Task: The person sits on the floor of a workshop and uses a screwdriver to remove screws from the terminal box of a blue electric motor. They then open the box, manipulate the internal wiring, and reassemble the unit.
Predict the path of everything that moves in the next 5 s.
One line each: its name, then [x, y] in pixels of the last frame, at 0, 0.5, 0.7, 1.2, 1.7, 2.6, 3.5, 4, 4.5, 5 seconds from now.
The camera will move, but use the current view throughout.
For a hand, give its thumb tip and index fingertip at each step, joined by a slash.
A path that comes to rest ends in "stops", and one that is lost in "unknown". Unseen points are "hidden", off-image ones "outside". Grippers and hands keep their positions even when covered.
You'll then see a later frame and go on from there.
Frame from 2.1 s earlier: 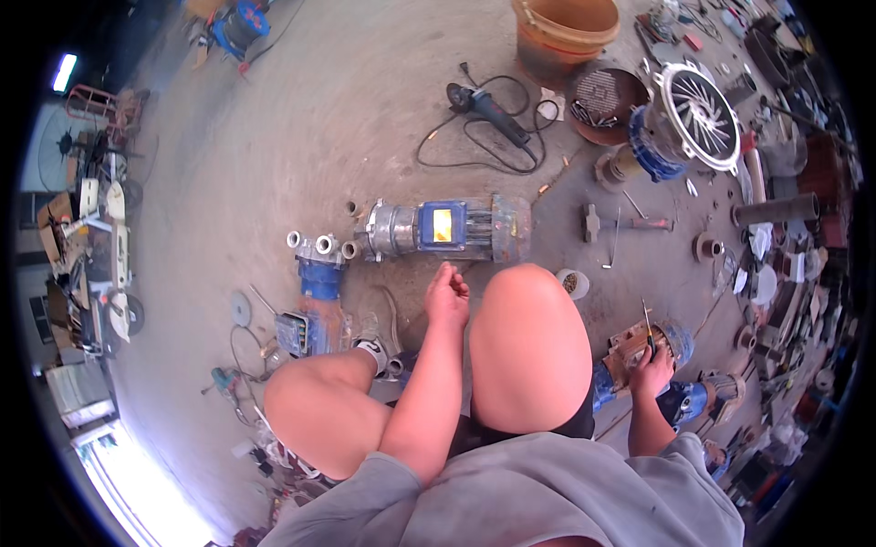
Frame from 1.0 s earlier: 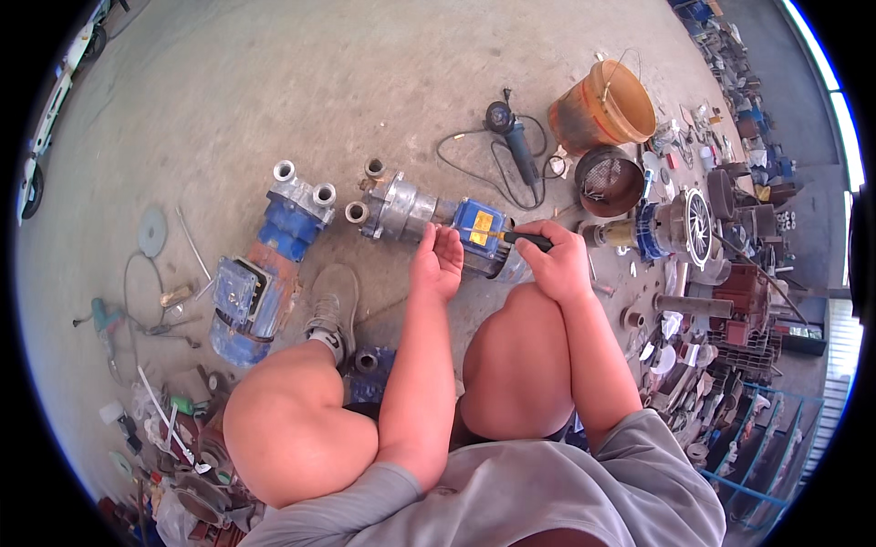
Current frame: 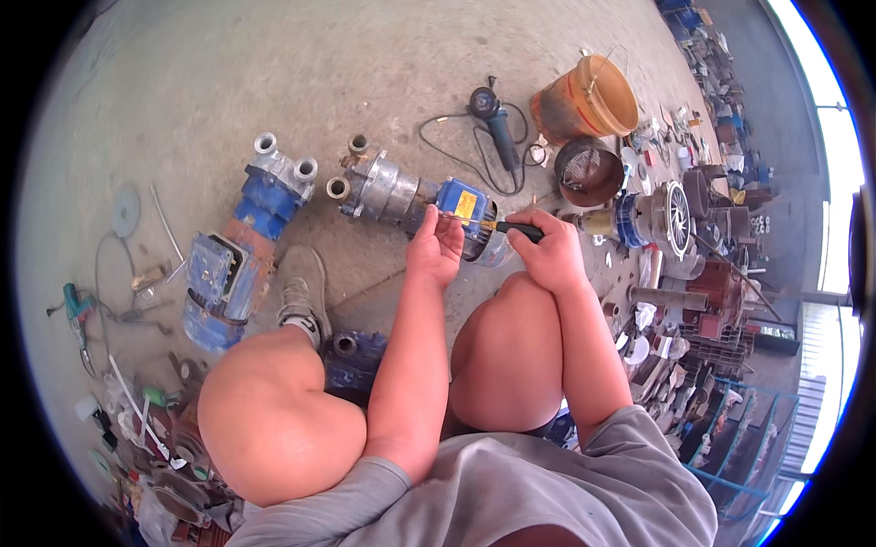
black and yellow screwdriver: [495, 226] [488, 232] [481, 228] [475, 232] [457, 206] [459, 210] [469, 207] stops
left hand: [429, 206]/[439, 213] [445, 228]/[453, 226] [440, 223]/[445, 221] [440, 220]/[448, 221] [469, 214]/[479, 205] [459, 200]/[466, 207] [464, 203]/[471, 199] [456, 203]/[465, 201] stops
right hand: [513, 235]/[514, 219] [508, 243]/[508, 228] [498, 239]/[498, 223] [491, 244]/[490, 227] [468, 209]/[473, 197] [472, 212]/[471, 195] [506, 212]/[492, 200] [486, 212]/[469, 192] [483, 210]/[484, 195] [491, 208]/[490, 193]

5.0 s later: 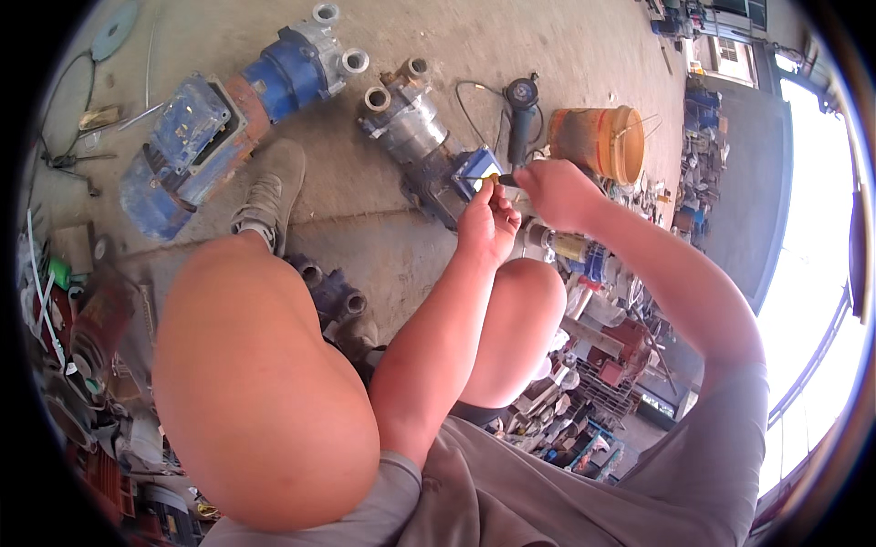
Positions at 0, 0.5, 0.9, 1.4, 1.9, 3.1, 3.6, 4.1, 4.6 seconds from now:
left hand: [486, 179]/[496, 182] [491, 184]/[499, 192] [472, 191]/[483, 196] [443, 186]/[443, 176] [452, 186]/[453, 173] [448, 191]/[450, 175] [453, 187]/[450, 175] [457, 179]/[461, 186] [492, 201]/[501, 205]
right hand: [529, 198]/[531, 184] [526, 200]/[528, 189] [520, 192]/[526, 183] [523, 181]/[526, 175] [508, 189]/[520, 179] [504, 198]/[514, 182] [507, 184]/[517, 182] [505, 194]/[508, 184] [508, 197]/[505, 201]

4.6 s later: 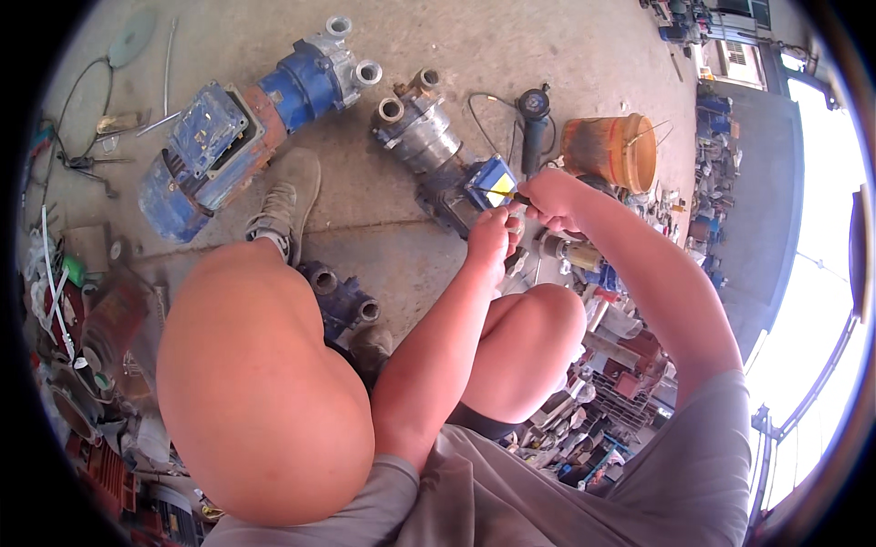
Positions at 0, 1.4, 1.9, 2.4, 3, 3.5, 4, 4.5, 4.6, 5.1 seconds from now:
black and yellow screwdriver: [513, 196] [511, 192] [511, 191] [514, 181] [581, 199] [572, 193] [562, 193] [557, 193] [559, 196] [552, 191]
left hand: [507, 210]/[517, 213] [500, 186]/[515, 189] [500, 189]/[510, 196] [462, 220]/[464, 223] [461, 198]/[457, 184] [450, 191]/[456, 184] [458, 190]/[458, 186] stops
right hand: [523, 205]/[520, 210] [540, 210]/[540, 197] [531, 209]/[535, 200] [523, 178]/[525, 177] [588, 198]/[587, 197] [573, 193]/[574, 192] [567, 197]/[570, 199] [572, 200]/[576, 201] [570, 207]/[580, 203] [565, 194]/[566, 200]

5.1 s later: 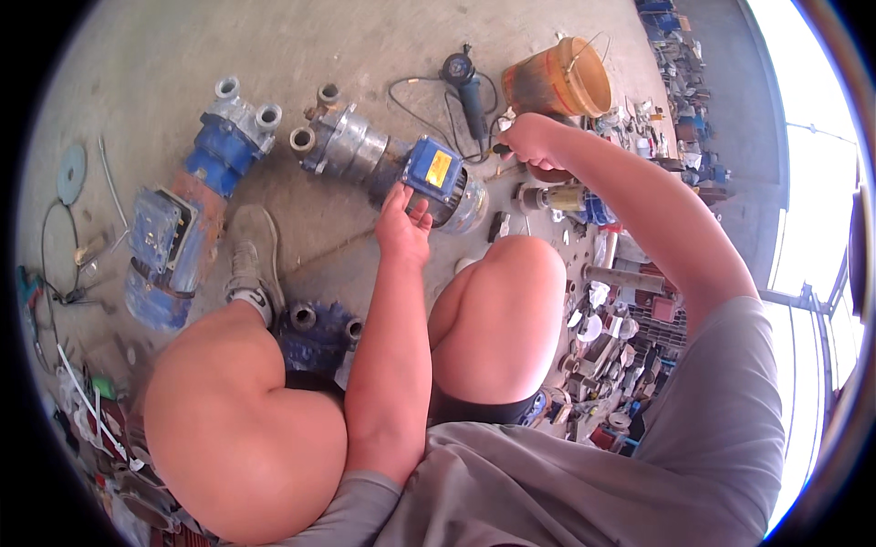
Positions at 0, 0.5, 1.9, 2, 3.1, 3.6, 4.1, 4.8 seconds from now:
black and yellow screwdriver: [494, 149] [501, 155] [491, 210] [491, 207] [490, 200] stops
left hand: [402, 186]/[404, 182] [417, 202]/[419, 199] [481, 197]/[487, 201] [482, 197]/[488, 200] [480, 198]/[486, 196] [481, 197]/[487, 198] [471, 199]/[475, 199] [451, 214]/[453, 203]
right hand: [507, 148]/[513, 152] [514, 154]/[522, 152] [506, 221]/[501, 205] [506, 220]/[501, 204] [510, 202]/[514, 207] [513, 192]/[520, 194] [511, 195]/[522, 191] [509, 203]/[513, 188]

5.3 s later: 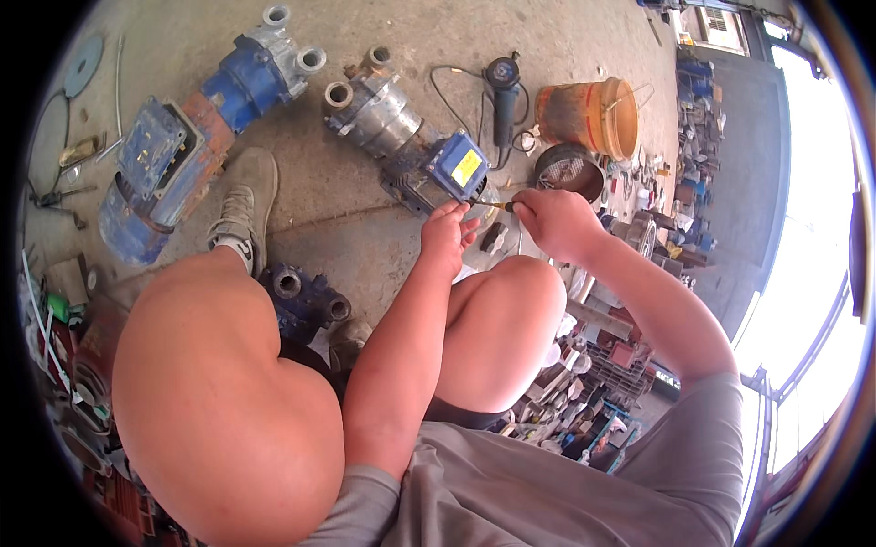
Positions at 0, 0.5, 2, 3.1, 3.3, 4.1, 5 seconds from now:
black and yellow screwdriver: [506, 205] [516, 145] [514, 142] [506, 130] [503, 126] [504, 130] hidden
left hand: [461, 210]/[462, 200] [462, 203]/[463, 197] [460, 201]/[465, 198] [451, 200]/[455, 200] [453, 198]/[457, 199] [445, 202]/[448, 201] [495, 223]/[502, 237]
right hand: [523, 207]/[529, 209] [533, 154]/[532, 148] [543, 158]/[525, 139] [521, 129]/[524, 130] [522, 126]/[526, 126] [518, 134]/[520, 134] [509, 136]/[503, 132]

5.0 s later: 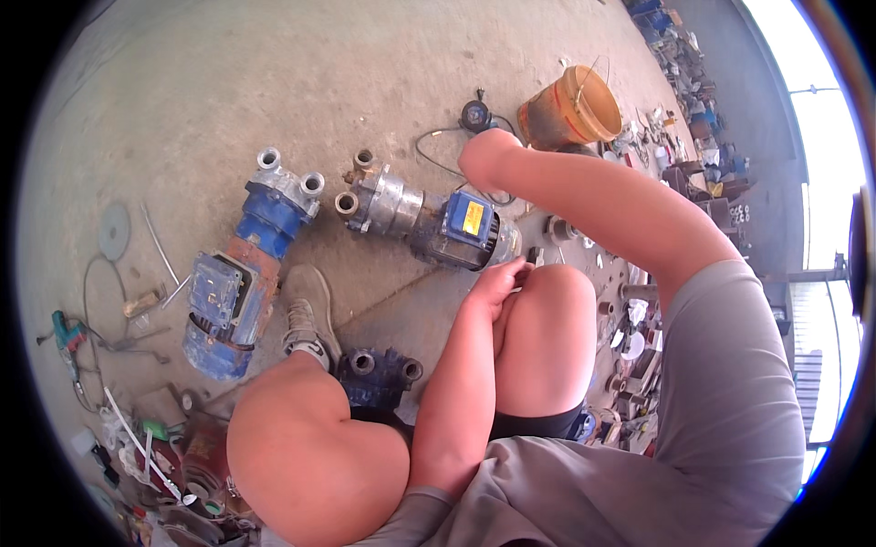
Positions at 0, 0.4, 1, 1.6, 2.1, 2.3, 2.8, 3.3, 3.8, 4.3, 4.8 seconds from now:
black and yellow screwdriver: hidden hidden [548, 331] [540, 302] [637, 324] [555, 249] [521, 270] [492, 277] [482, 276] [482, 270] [491, 269]
translucent plastic cup of screws: hidden hidden [526, 313] [536, 297] [603, 317] [561, 342] [540, 367] [519, 362] [526, 359] [523, 352] [527, 351]
left hand: [515, 255]/[527, 263] [566, 260]/[552, 267] [533, 281]/[526, 262] [548, 361]/[548, 315] [584, 344]/[562, 267] [548, 374]/[539, 301] [546, 397]/[517, 328] [498, 391]/[509, 330] [499, 391]/[517, 324] [496, 388]/[519, 312] [500, 387]/[524, 315]
right hand: [491, 180]/[486, 178] [488, 180]/[484, 177] [541, 319]/[533, 323] [534, 303]/[534, 305] [631, 322]/[617, 308] [582, 210]/[541, 222] [537, 242]/[508, 256] [505, 252]/[471, 254] [494, 253]/[459, 254] [494, 249]/[461, 247] [500, 249]/[472, 246]

